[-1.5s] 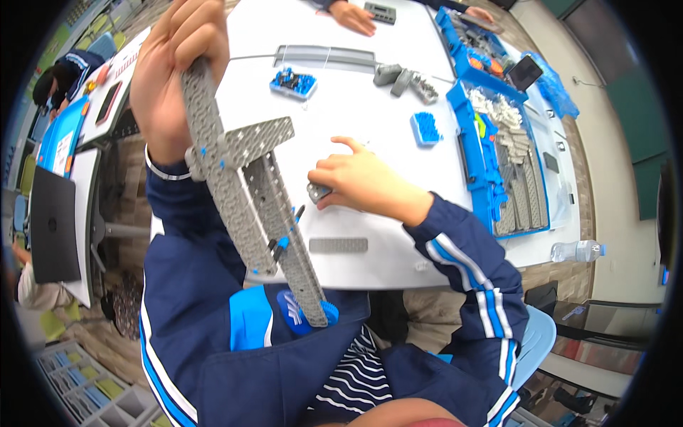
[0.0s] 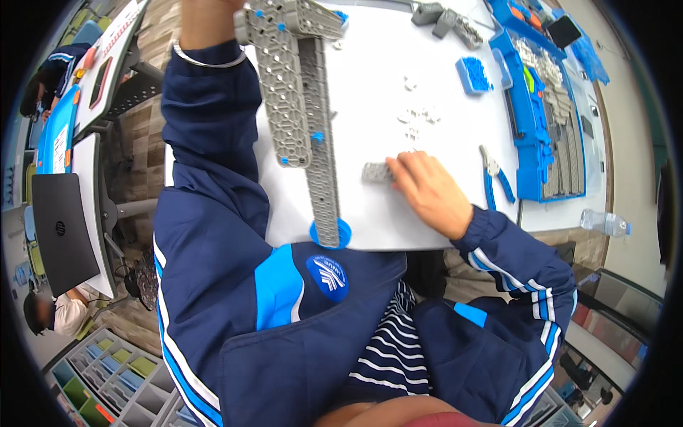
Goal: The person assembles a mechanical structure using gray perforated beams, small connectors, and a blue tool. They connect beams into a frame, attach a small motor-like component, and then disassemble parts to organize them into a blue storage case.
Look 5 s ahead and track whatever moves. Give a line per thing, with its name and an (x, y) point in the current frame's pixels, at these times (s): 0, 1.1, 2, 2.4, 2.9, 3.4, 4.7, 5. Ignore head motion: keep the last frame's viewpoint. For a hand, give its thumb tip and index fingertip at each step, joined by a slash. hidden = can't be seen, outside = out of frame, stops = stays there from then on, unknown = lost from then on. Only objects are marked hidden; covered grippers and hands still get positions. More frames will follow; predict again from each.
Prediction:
gray beam frame with blue gears: (317, 123) (327, 78) (456, 229) (462, 219) (447, 201) (420, 197) (394, 228) (396, 227)
short gray perforated beam: (384, 172) outside hidden hidden hidden hidden hidden hidden
long gray beam with blue pins: (277, 59) (273, 27) (466, 150) (461, 144) (453, 114) (449, 111) (442, 151) (439, 150)
right hand: (401, 177)/(391, 150) outside (450, 234)/(439, 219) (453, 221)/(456, 214) (459, 211)/(473, 189) (462, 174)/(470, 150) (437, 181)/(447, 176) (434, 177)/(443, 166)

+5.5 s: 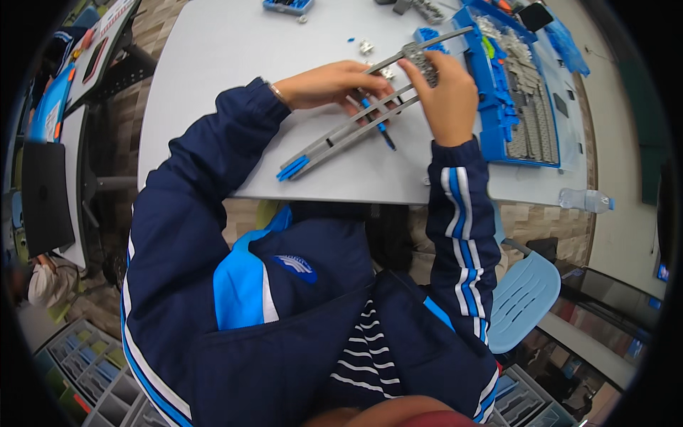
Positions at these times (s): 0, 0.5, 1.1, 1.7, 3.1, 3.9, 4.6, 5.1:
gray beam frame with blue gears: (366, 117) (388, 117) (386, 118) (402, 120) (399, 117) (362, 157) (357, 103) (305, 54)
long gray beam with blue pins: (411, 50) (368, 57) (345, 74) (317, 58) hidden hidden hidden hidden
small blue connector pin: hidden hidden hidden hidden hidden (407, 105) (389, 64) (370, 51)
left hand: (387, 84)/(391, 96) (378, 69)/(382, 94) (368, 113)/(345, 115) (338, 90)/(319, 102) outside (398, 69)/(380, 66) (362, 62)/(364, 72) (369, 65)/(364, 86)
right hand: (405, 65)/(423, 59) (381, 126)/(383, 115) (376, 131)/(368, 141) (397, 126)/(384, 143) (390, 127)/(376, 136) (415, 88)/(409, 77) (373, 69)/(366, 79) (363, 77)/(355, 81)

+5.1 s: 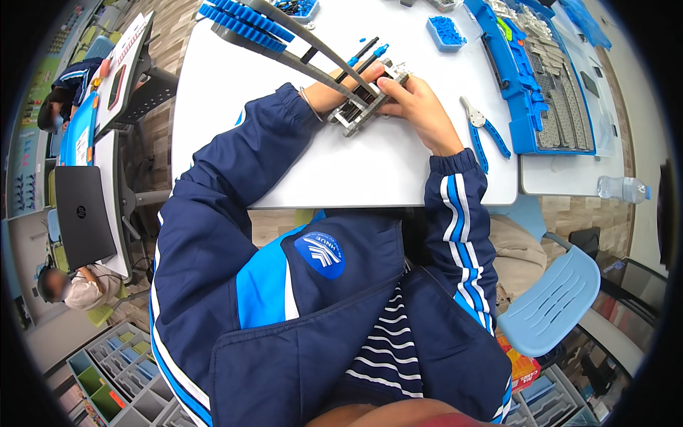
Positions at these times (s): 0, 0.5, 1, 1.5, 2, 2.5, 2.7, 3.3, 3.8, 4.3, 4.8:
gray beam frame with blue gears: (317, 62) (329, 60) (332, 47) (365, 70) (362, 101) (322, 83) (339, 107) (338, 103) (329, 93) (308, 91) (292, 84)
small blue connector pin: (380, 50) (376, 45) (364, 25) (402, 63) (408, 79) (413, 94) (415, 100) (393, 90) stops
small white connector: (455, 180) (455, 180) (455, 180) (455, 180) (455, 180) (455, 180) (455, 180) (455, 180) (448, 151) (407, 55) (397, 48)
left hand: (384, 65)/(382, 86) (380, 63)/(379, 83) (365, 76)/(391, 71) (382, 110)/(387, 116) (375, 97)/(372, 126) (339, 71)/(337, 99) (359, 100)/(354, 110) (352, 92)/(350, 101) (343, 81)/(344, 92) (319, 79)/(296, 90) (315, 76)/(302, 52)
right hand: (378, 78)/(374, 82) (380, 72)/(372, 78) (394, 70)/(398, 85) (409, 74)/(413, 67) (388, 115)/(404, 113) (437, 103)/(436, 108) (414, 111)/(412, 101) (429, 102)/(424, 80) (442, 157)/(444, 137) (386, 59)/(405, 41) (360, 59)/(370, 44)

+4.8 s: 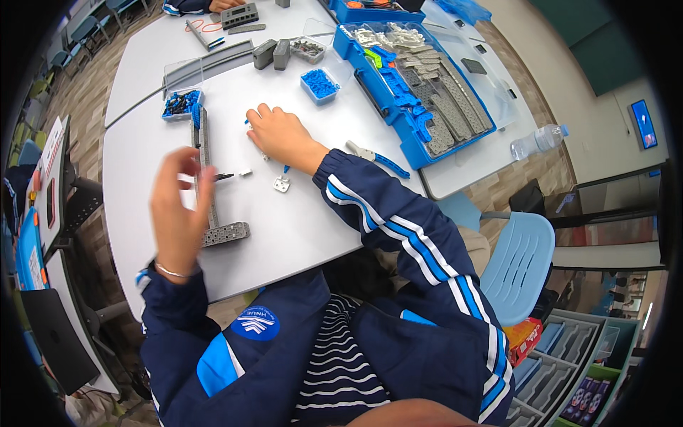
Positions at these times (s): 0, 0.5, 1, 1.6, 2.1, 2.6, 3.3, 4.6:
blue-handled pliers: (375, 158) (375, 158) (375, 158) (375, 158) (343, 93) (303, 21) hidden hidden
small white connector: (278, 115) (273, 111) (385, 27) hidden hidden hidden hidden hidden
bunch of white connectors: (274, 146) (274, 146) (274, 146) (274, 146) (274, 146) (274, 146) (273, 151) (385, 37)
white corner connector: (282, 185) (282, 185) (282, 185) (282, 185) hidden hidden hidden (253, 167)
left hand: (212, 175)/(196, 156) (287, 184)/(261, 146) (284, 180)/(254, 147) (277, 178)/(246, 149) (282, 172)/(264, 138) (289, 159)/(277, 138) (271, 171)/(259, 143) (260, 168)/(253, 163)
right hand: (252, 136)/(257, 119) (262, 116)/(270, 110) (383, 27)/(383, 25) (376, 81)/(378, 70) (354, 105)/(351, 77) (303, 29)/(310, 18) (298, 160)/(270, 145) (387, 37)/(378, 27)

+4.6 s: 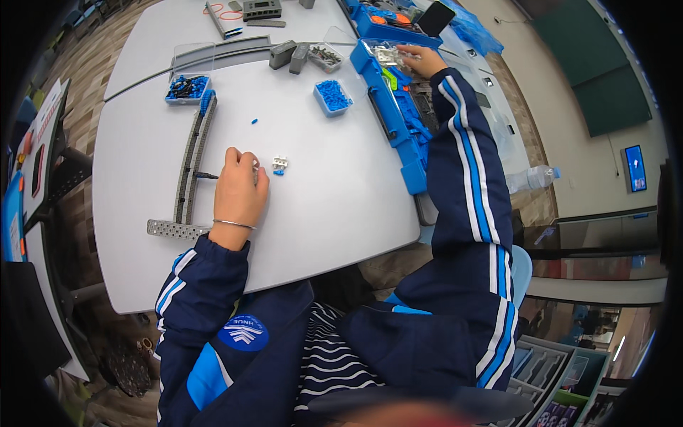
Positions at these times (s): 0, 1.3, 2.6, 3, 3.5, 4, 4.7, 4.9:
white corner connector: (256, 171) (272, 190) (415, 54) hidden hidden hidden hidden hidden
white corner connector: (280, 163) (280, 163) (280, 163) (282, 160) (395, 60) hidden hidden hidden
left hand: (260, 171)/(253, 165) (271, 183)/(290, 173) (265, 172)/(260, 155) (279, 168)/(266, 162) (266, 130)/(257, 123) (288, 131)/(284, 106) (194, 173)/(174, 161) (193, 191)/(178, 186)
right hand: (402, 57)/(396, 45) (281, 185)/(274, 174) (415, 56)/(415, 51) (292, 163)/(274, 152) (388, 66)/(389, 54) (386, 54)/(379, 53) (413, 45)/(415, 39) (406, 51)/(411, 41)

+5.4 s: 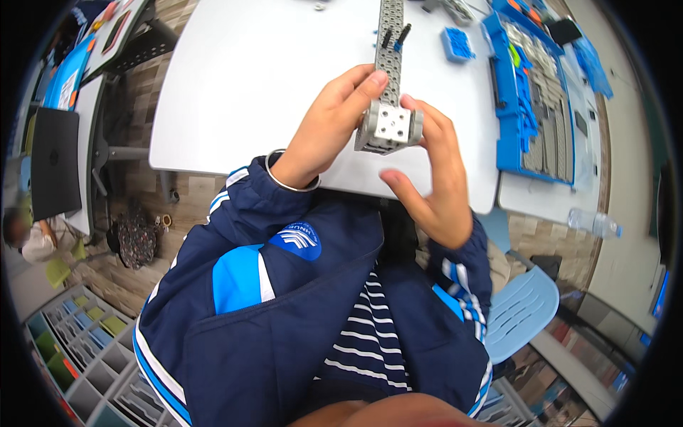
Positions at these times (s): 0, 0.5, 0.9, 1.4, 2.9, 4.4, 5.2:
gray beam frame with blue gears: (388, 69) (432, 98) (430, 110) (421, 106) (409, 98) (384, 80) (426, 88)
left hand: (374, 69)/(395, 74) (406, 134)/(423, 106) (407, 141)/(405, 127) (407, 134)/(403, 121) (353, 91)/(370, 94) (346, 100)/(359, 86) (415, 124)/(417, 100)
right hand: (388, 164)/(403, 106) (399, 145)/(419, 123) (408, 135)/(408, 137) (418, 131)/(407, 134) (366, 149)/(386, 133) (343, 145)/(359, 115) (426, 122)/(425, 107)

